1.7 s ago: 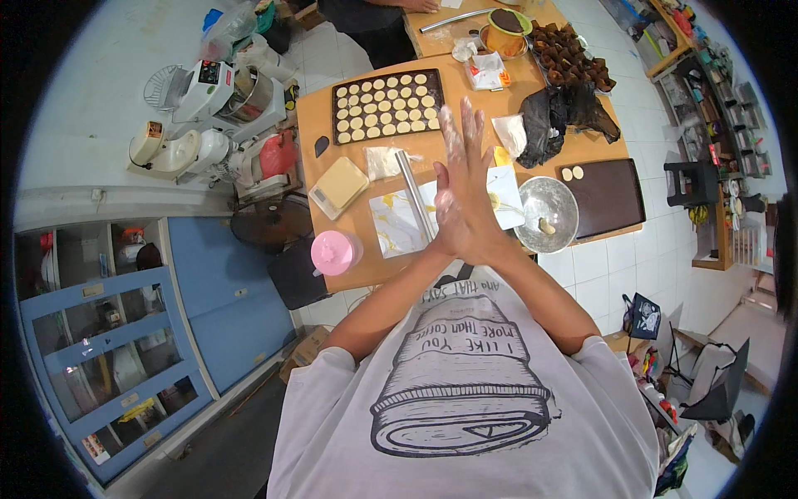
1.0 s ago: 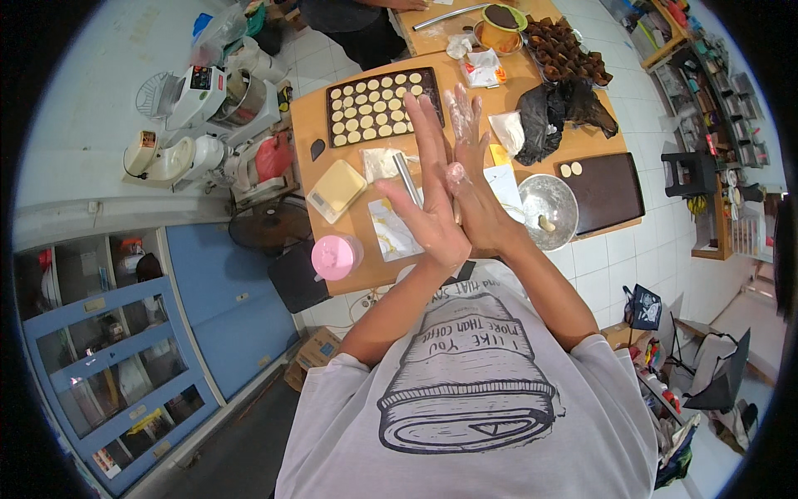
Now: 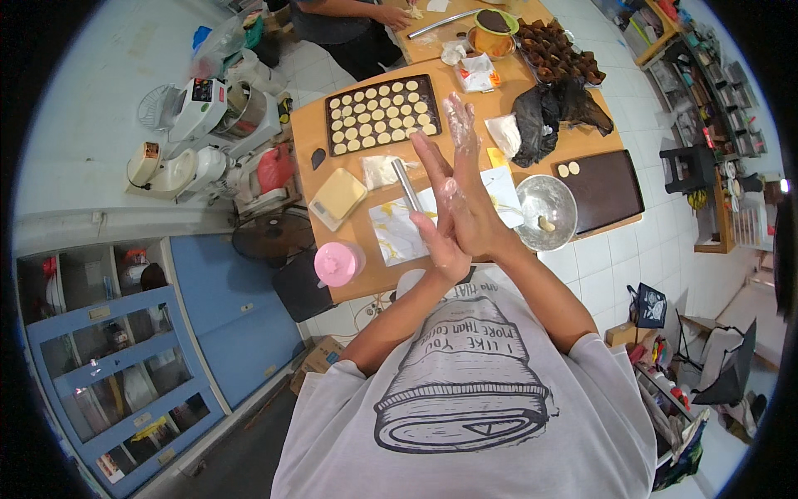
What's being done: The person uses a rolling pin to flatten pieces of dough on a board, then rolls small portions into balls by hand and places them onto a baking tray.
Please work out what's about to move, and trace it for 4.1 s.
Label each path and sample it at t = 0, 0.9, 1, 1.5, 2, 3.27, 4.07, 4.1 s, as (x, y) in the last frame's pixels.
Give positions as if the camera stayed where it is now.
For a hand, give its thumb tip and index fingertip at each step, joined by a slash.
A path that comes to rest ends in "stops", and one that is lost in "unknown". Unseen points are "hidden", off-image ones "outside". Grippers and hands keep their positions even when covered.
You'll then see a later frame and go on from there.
left hand: (413, 214)/(439, 149) (437, 211)/(444, 153) (437, 211)/(449, 160) (411, 196)/(432, 104) (460, 179)/(480, 148) (406, 163)/(421, 187) (440, 170)/(463, 160) (444, 169)/(465, 160)
right hand: (448, 185)/(457, 111) (457, 232)/(464, 156) (458, 220)/(467, 138) (460, 211)/(453, 130) (473, 170)/(471, 104) (532, 160)/(532, 131) (464, 216)/(461, 203) (464, 216)/(461, 202)

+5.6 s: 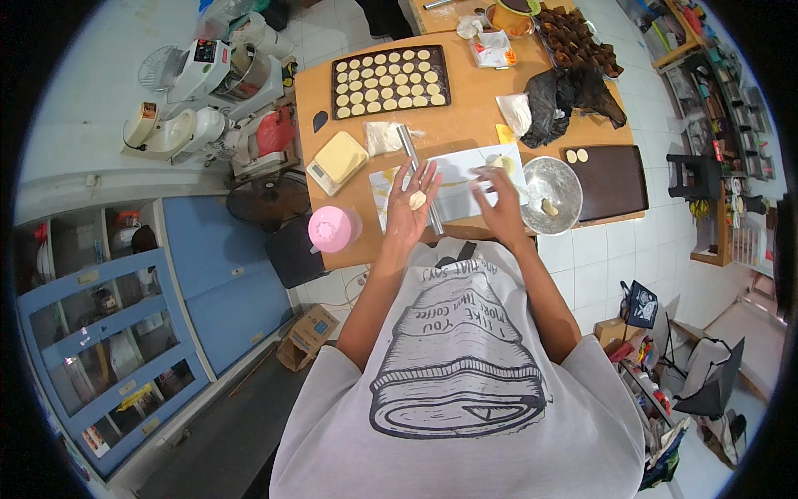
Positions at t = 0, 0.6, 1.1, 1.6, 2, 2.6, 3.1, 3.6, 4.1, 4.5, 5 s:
piece of pale dough: (418, 200) (456, 222) (394, 232) (418, 201) (444, 180) (464, 186) (467, 191) (459, 189) (463, 198) (437, 190) (435, 187)
left hand: (411, 177)/(411, 161) (452, 195)/(469, 199) (386, 216)/(393, 215) (399, 193)/(423, 177) (433, 157)/(459, 152) (453, 168)/(476, 172) (464, 193)/(467, 188) (448, 188)/(452, 188) (444, 205)/(436, 199) (430, 220)/(413, 207) (424, 225)/(415, 219)
right hand: (475, 191)/(478, 170) (456, 232)/(453, 207) (447, 200)/(440, 175) (444, 217)/(431, 190) (462, 208)/(453, 182) (471, 205)/(466, 189) (473, 191)/(473, 180) (476, 187)/(469, 178) (470, 205)/(469, 191) (444, 192)/(441, 182) (456, 167)/(450, 144)

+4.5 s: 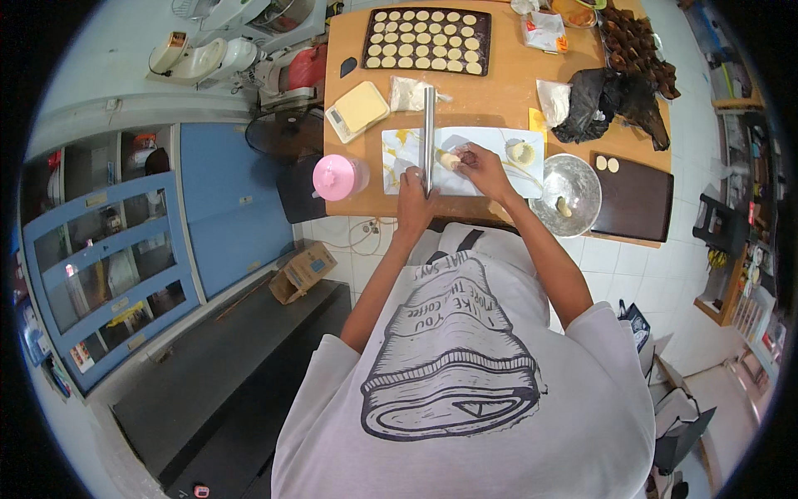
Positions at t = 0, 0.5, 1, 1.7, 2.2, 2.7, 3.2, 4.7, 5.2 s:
metal rolling pin: (429, 141) (430, 141) (445, 165) (444, 164) (447, 165) (444, 182) (462, 177) (473, 177) (475, 165)
left hand: (436, 190)/(421, 173) (428, 194)/(421, 186) (444, 197)/(434, 200) (446, 214)/(444, 219) (438, 206)/(429, 209) (405, 179)/(394, 187) (442, 131)/(433, 130) (496, 127)/(488, 109) (480, 103)/(484, 104)
right hand: (456, 165)/(455, 154) (473, 143)/(472, 118) (447, 111)/(460, 117) (445, 112)/(458, 113) (454, 114)/(464, 114) (477, 166)/(492, 174) (483, 213)/(492, 214) (480, 212)/(488, 216) (474, 212)/(477, 224)

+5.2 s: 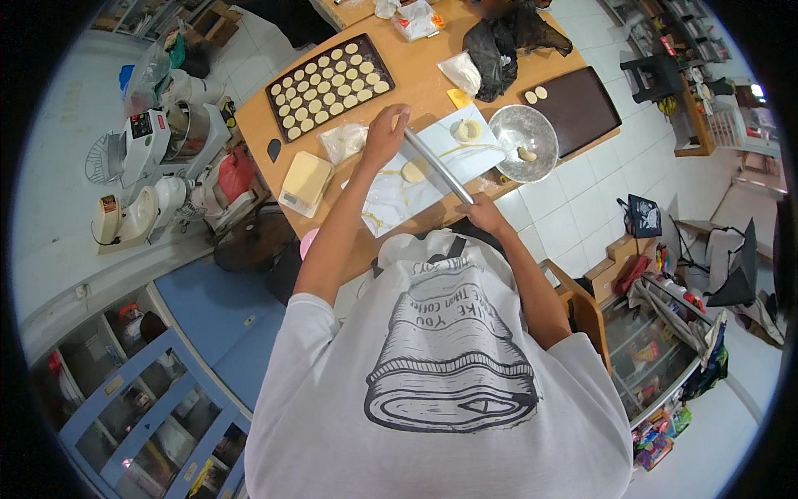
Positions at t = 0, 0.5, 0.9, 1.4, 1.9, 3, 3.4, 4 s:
metal rolling pin: (435, 165) (427, 183) (425, 182) (423, 186) (428, 188) (432, 173) (425, 174) (431, 190)
left hand: (406, 111)/(409, 111) (393, 152)/(391, 129) (386, 167)/(388, 149) (393, 178)/(392, 158) (403, 148)/(395, 133) (417, 92)/(420, 89) (381, 119)/(385, 116) (418, 135)/(412, 117)
right hand: (457, 206)/(467, 214) (461, 209)/(470, 206) (466, 200)/(472, 190) (452, 207)/(467, 208) (456, 210)/(462, 206) stops

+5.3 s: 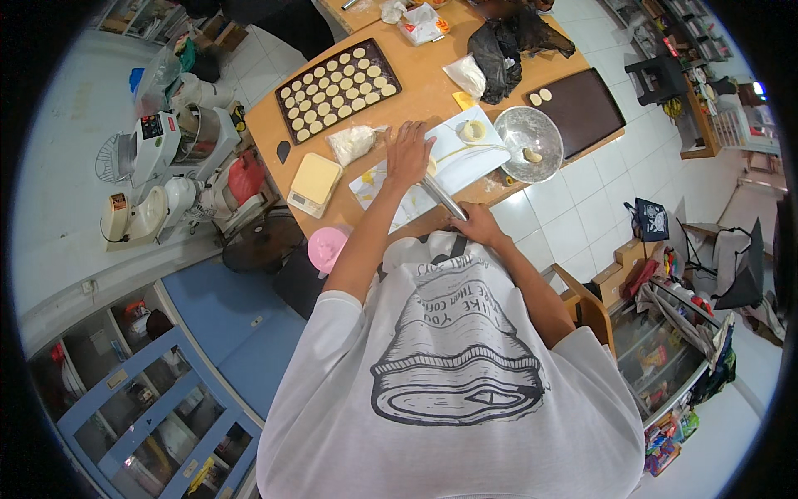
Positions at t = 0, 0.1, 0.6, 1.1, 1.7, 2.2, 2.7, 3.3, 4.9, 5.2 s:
metal rolling pin: (438, 192) (441, 191) (459, 167) (471, 161) (478, 164) (436, 194) (440, 190) (445, 185) (440, 182) (444, 168)
left hand: (433, 139)/(424, 124) (444, 135)/(433, 119) (403, 104)/(402, 103) (422, 173)/(409, 168) (419, 163)/(420, 153) (411, 139)/(409, 132) (427, 137)/(409, 126) (439, 119)/(424, 113) (436, 121)/(422, 119) (432, 96)/(432, 97)
right hand: (449, 219)/(457, 215) (451, 217)/(460, 212) (457, 208)/(466, 220) (472, 203)/(480, 211) (478, 204)/(487, 215) (453, 218)/(463, 218) (457, 213)/(469, 205) (466, 203)/(476, 205) (457, 201)/(471, 202) (467, 185)/(474, 198)

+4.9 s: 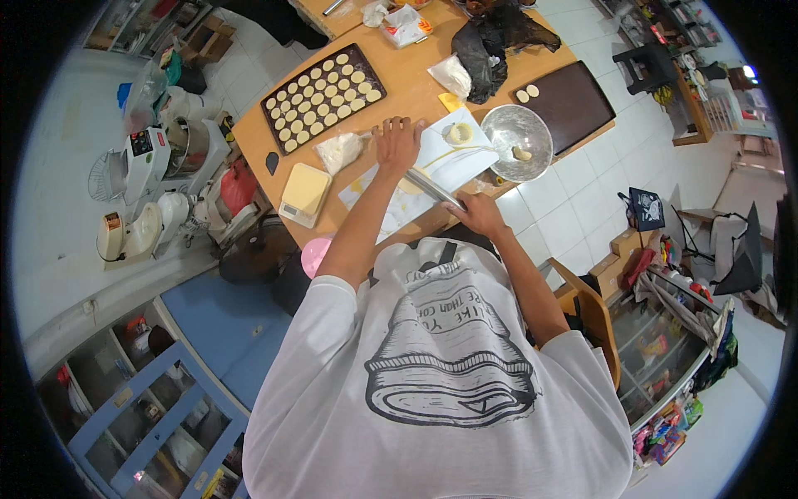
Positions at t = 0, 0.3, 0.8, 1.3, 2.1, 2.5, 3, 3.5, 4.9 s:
metal rolling pin: (429, 186) (432, 172) (425, 187) (423, 189) (429, 184) (430, 157) (403, 138) (398, 140) (407, 123)
left hand: (422, 125)/(407, 123) (416, 100)/(416, 101) (414, 143)/(409, 130) (402, 150)/(394, 136) (367, 181)/(371, 181) (376, 170)/(370, 166) (401, 220)/(386, 216) (417, 221)/(401, 220) (402, 201)/(382, 192)
right hand: (447, 204)/(461, 205) (456, 188)/(464, 200) (450, 197)/(462, 211) (449, 207)/(457, 197) (465, 185)/(468, 178) (467, 150)/(465, 135) (427, 120)/(421, 112) (424, 126)/(417, 117) (473, 119)/(469, 117)

